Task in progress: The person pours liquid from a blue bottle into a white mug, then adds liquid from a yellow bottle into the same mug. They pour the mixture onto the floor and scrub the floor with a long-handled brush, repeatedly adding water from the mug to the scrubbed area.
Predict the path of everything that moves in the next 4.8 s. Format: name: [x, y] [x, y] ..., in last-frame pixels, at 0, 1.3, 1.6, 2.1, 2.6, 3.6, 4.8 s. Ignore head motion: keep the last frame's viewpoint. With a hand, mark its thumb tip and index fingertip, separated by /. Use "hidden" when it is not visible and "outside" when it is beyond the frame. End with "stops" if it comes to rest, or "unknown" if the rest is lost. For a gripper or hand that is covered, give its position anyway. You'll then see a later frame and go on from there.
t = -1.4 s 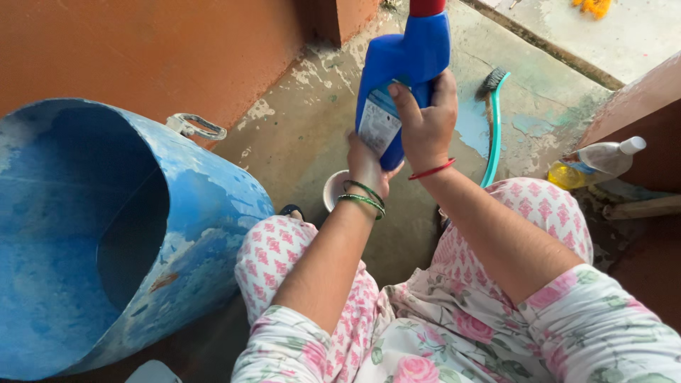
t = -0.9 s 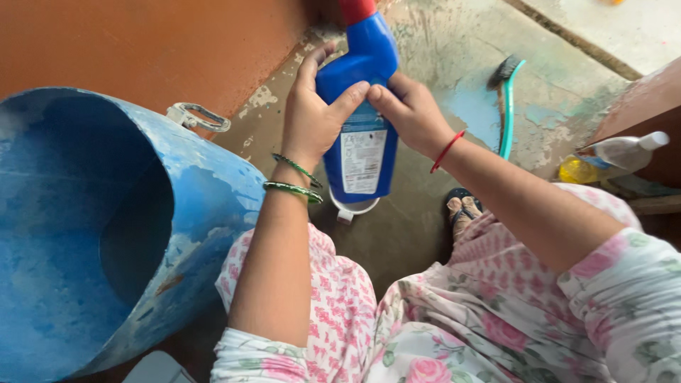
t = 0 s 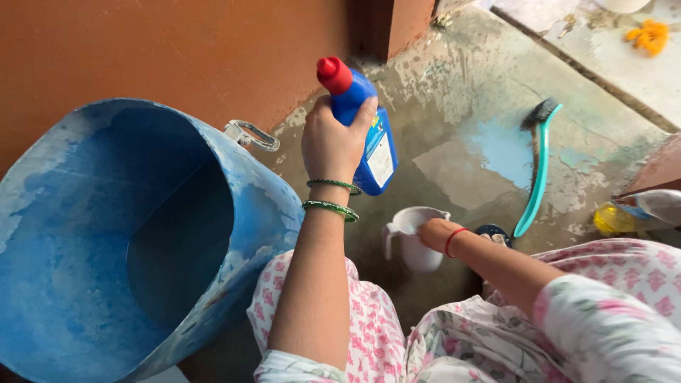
blue cleaner bottle with red cap: [365, 130] [422, 211] [422, 211] [417, 195] [414, 176] [414, 195] [414, 200]
white plastic mug: [419, 237] [557, 255] [537, 260] [541, 244] [506, 250] [510, 176] [107, 183]
left hand: [375, 103]/[347, 108] [437, 197]/[427, 170] [439, 187]/[425, 164] [433, 160]/[415, 144] [420, 173]/[419, 157] [403, 191]/[408, 181] [104, 189]/[91, 194]
right hand: [425, 238]/[426, 241] [514, 237]/[530, 212] [491, 234]/[509, 209] [510, 240]/[522, 218] [447, 223]/[479, 190] [504, 180]/[504, 175] [486, 173]/[499, 128]

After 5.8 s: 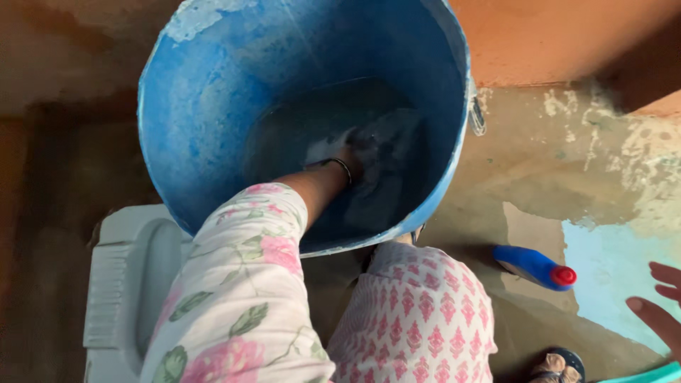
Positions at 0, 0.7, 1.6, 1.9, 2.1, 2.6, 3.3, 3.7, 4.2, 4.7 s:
blue cleaner bottle with red cap: [532, 266] [532, 266] [533, 294] [508, 267] [530, 302] outside outside outside outside outside
white plastic mug: [356, 160] [418, 166] outside outside outside outside outside outside outside outside
left hand: [354, 174]/[354, 170] [355, 132]/[357, 117] [569, 297]/[558, 304] [560, 273]/[550, 280] [563, 289]/[555, 295] [562, 338]/[578, 335] [621, 344]/[632, 342] [624, 346]/[630, 343] [631, 355]/[636, 352] [613, 332]/[614, 336]
right hand: [625, 301]/[656, 274] [647, 323]/[677, 296] [561, 262]/[565, 264] [537, 262]/[536, 259] [557, 268]/[562, 263] [556, 273]/[552, 270] outside outside outside outside

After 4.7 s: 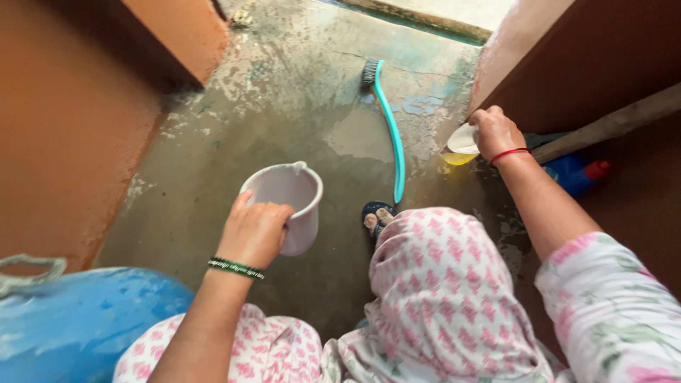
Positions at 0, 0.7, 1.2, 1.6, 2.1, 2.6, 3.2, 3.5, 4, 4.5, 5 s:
white plastic mug: [285, 205] [208, 285] [236, 263] [265, 277] stops
clear bottle of yellow liquid: [464, 143] [324, 194] [312, 180] [322, 191] [274, 183] [265, 204] [267, 208] [269, 230] [236, 213] [260, 262] [219, 226]
left hand: [280, 223]/[286, 221] [261, 246]/[261, 245] [282, 264]/[280, 266] [273, 258]/[280, 251] [273, 201]/[232, 157] [289, 224]/[242, 183] [237, 192]/[198, 179] [211, 182]/[232, 174] [203, 179]/[203, 177] [212, 229]/[221, 219] [176, 194]/[178, 191]
right hand: [475, 134]/[473, 123] [321, 171]/[326, 163] [319, 178]/[318, 161] [336, 184]/[322, 174] [273, 167]/[265, 150] [252, 208]/[256, 182] [257, 207]/[264, 165] [257, 230]/[255, 189] [243, 267]/[225, 186] [277, 264]/[249, 231] [244, 277]/[217, 174]

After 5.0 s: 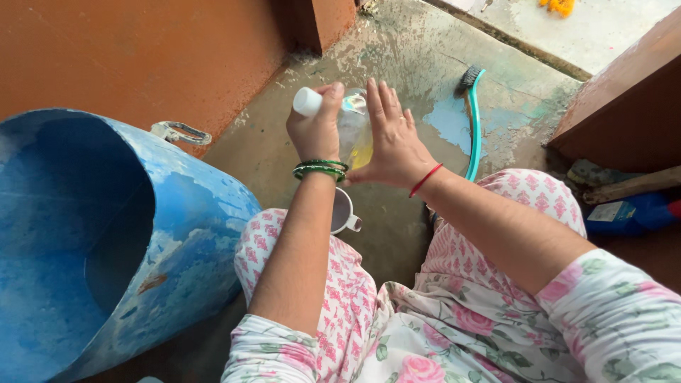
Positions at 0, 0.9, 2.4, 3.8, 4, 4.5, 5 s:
clear bottle of yellow liquid: [348, 130] [336, 133] [385, 99] [373, 117] [403, 92] [363, 167] [391, 123]
left hand: [338, 86]/[335, 87] [314, 88]/[311, 89] [361, 100]/[349, 88] [345, 109]/[336, 102] [396, 143]/[385, 115] [342, 167]/[356, 174] [324, 236]/[323, 238]
right hand: [349, 179]/[376, 80] [343, 183]/[353, 90] [398, 101]/[407, 54] [380, 104]/[383, 72] [416, 62]/[426, 39] [361, 150]/[348, 135] [392, 105]/[395, 88]

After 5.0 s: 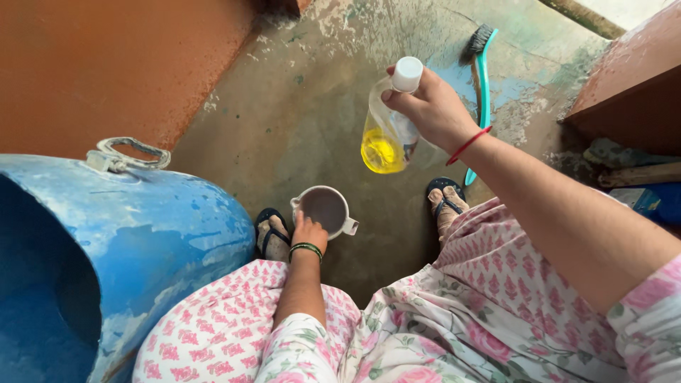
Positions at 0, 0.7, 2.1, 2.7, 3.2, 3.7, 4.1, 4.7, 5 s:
white plastic mug: [322, 212] [415, 274] [342, 206] [351, 242] [512, 351] [340, 194] [421, 295] [339, 281] [332, 202]
clear bottle of yellow liquid: [389, 122] [408, 152] [370, 115] [367, 124] [387, 178] [409, 134] [405, 164] [374, 187] [425, 120]
left hand: [319, 234]/[319, 235] [383, 203]/[362, 190] [356, 180]/[337, 176] [362, 193]/[336, 187] [418, 191]/[373, 166] [316, 176]/[304, 173] [389, 175]/[356, 167] [344, 171]/[313, 168] [317, 169]/[321, 161]
right hand: [389, 101]/[392, 77] [385, 141]/[379, 110] [370, 92]/[372, 96] [373, 90]/[363, 100] [356, 146]/[354, 140] [394, 105]/[409, 80] [389, 159]/[379, 141] [374, 157]/[365, 143] [427, 110]/[416, 88]

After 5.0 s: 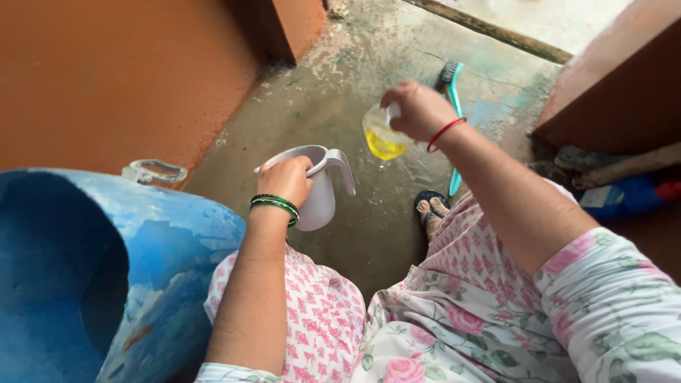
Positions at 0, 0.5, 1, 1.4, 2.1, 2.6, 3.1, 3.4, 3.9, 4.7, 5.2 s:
white plastic mug: [306, 187] [357, 156] [354, 156] [356, 154] [337, 164] outside [150, 311] [116, 286] [22, 216] [372, 107] [293, 154]
clear bottle of yellow liquid: [387, 130] [521, 139] [570, 183] [562, 181] [563, 174] stops
left hand: [305, 178]/[309, 172] [358, 159]/[357, 152] [354, 157]/[351, 153] [353, 154]/[351, 152] [326, 146]/[320, 134] outside [175, 273]/[170, 277] [181, 275]/[179, 277] [32, 269]/[43, 252] [364, 117]/[361, 110] [292, 174]/[292, 178]
right hand: [392, 124]/[383, 107] [554, 129]/[561, 111] [598, 174]/[602, 164] [591, 175]/[598, 161] [542, 144]/[556, 124] [396, 136]/[391, 106] [395, 138]/[391, 112] [399, 138]/[397, 115] [377, 155]/[373, 130] [424, 80]/[421, 82] [443, 158]/[447, 163]

